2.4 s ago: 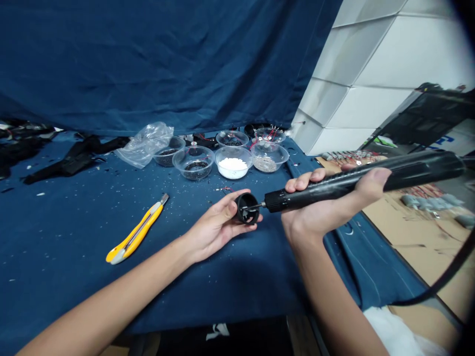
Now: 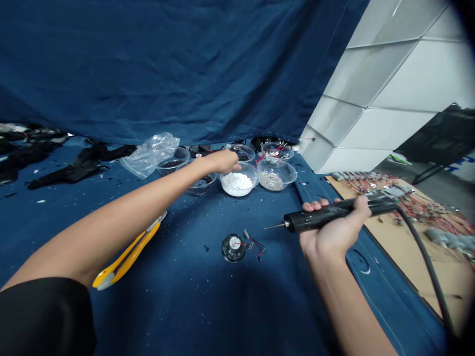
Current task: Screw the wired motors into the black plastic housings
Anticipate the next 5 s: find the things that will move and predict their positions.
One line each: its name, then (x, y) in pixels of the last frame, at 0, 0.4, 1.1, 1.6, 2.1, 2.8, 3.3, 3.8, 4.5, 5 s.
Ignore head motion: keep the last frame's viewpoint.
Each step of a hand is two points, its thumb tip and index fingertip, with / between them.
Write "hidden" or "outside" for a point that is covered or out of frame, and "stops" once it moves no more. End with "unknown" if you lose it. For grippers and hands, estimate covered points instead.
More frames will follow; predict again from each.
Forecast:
black corded electric screwdriver: (338, 213) (335, 213) (318, 212) (312, 217) (306, 218) (304, 217) (357, 225) (362, 231) (374, 244) (381, 261)
round black housing with wired motor: (233, 247) (233, 247) (233, 247) (233, 247) (233, 246) (233, 243) (241, 233) (243, 239) (240, 242) (239, 241)
left hand: (238, 170)/(233, 172) (203, 191)/(204, 190) (207, 178)/(206, 180) (257, 232)/(256, 234) (259, 241)/(259, 243) (239, 272)/(248, 253) (236, 241)/(241, 217) (235, 244)/(242, 223) (233, 240)/(244, 230) (231, 237)/(242, 234)
right hand: (364, 199)/(339, 203) (363, 198)/(338, 204) (341, 199)/(327, 205) (332, 201)/(318, 208) (328, 203)/(314, 210) (327, 204)/(314, 212) (397, 215)/(357, 214) unknown

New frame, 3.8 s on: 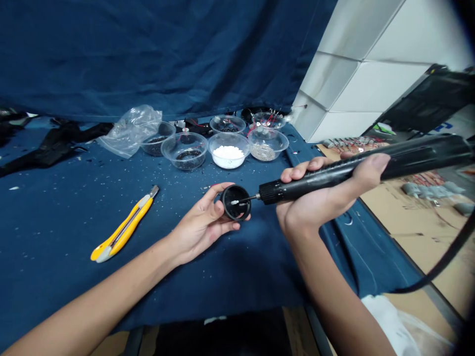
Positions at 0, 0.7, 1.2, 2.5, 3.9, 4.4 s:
black corded electric screwdriver: (348, 175) (359, 177) (365, 187) (279, 177) stops
round black housing with wired motor: (236, 203) (233, 206) (232, 206) (222, 217) (218, 212) (217, 217)
left hand: (226, 202)/(233, 187) (225, 200)/(236, 193) (223, 198)/(234, 197) (219, 230)/(218, 212) (165, 132)/(163, 136) (225, 126)/(226, 129)

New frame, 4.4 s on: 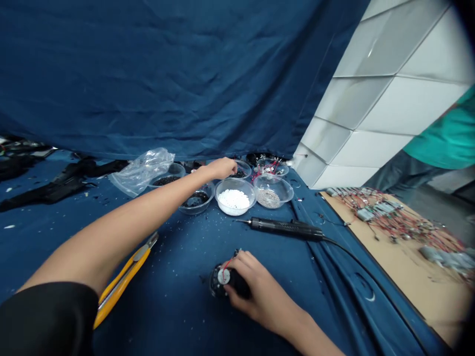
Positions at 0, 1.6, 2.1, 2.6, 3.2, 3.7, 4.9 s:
left hand: (234, 172)/(235, 174) (204, 262)/(208, 246) (212, 278)/(216, 266) (222, 298)/(226, 294) (219, 295)/(223, 295) (219, 296)/(223, 294) (220, 295)/(219, 288)

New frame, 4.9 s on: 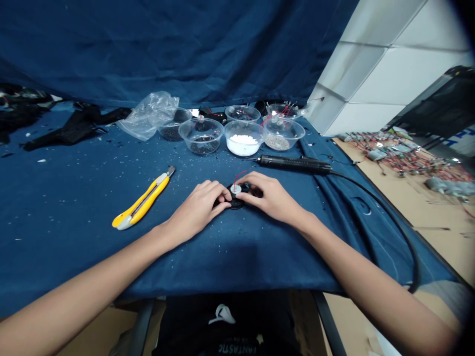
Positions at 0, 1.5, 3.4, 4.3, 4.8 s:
black corded electric screwdriver: (295, 165) (295, 165) (339, 149) (341, 151) (335, 154)
left hand: (231, 205)/(229, 201) (234, 202)/(235, 202) (271, 116)/(268, 120) unknown
right hand: (239, 195)/(235, 189) (245, 202)/(239, 200) (336, 140)/(337, 142) (337, 140)/(336, 145) (337, 141)/(336, 145)

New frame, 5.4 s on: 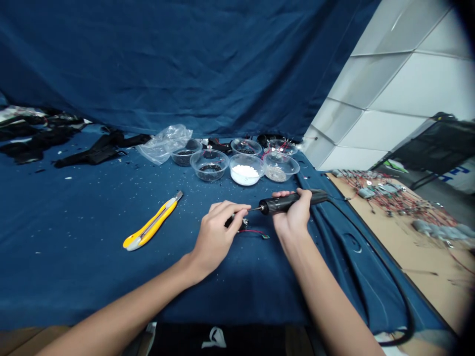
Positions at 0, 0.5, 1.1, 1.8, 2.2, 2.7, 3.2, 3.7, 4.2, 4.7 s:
left hand: (244, 212)/(252, 209) (245, 213)/(250, 211) (249, 213)/(251, 213) (252, 211)/(249, 212) (243, 216)/(242, 203) (236, 210)/(233, 199) (234, 227)/(235, 227) stops

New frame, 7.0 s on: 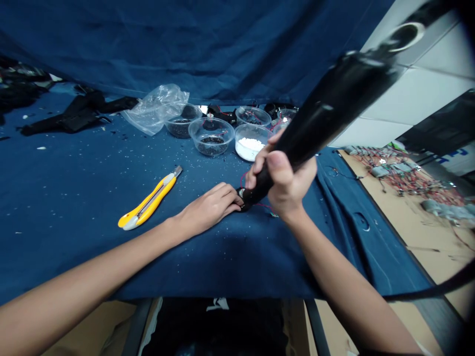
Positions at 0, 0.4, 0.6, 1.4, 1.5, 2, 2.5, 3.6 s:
black corded electric screwdriver: (315, 124) (330, 173) (303, 178) (303, 180) (303, 180) (303, 180) (303, 180) hidden
left hand: (242, 209)/(242, 205) (239, 207)/(240, 206) (237, 206)/(239, 206) (238, 205)/(239, 204) (237, 202)/(239, 203) (233, 197)/(239, 199) (238, 206)/(240, 205) (188, 153)/(190, 155)
right hand: (283, 142)/(280, 136) (331, 160)/(330, 165) (286, 179)/(291, 174) (243, 197)/(242, 193) (243, 197)/(242, 193) (245, 197)/(242, 191) (244, 197)/(242, 191) (237, 195)/(236, 187)

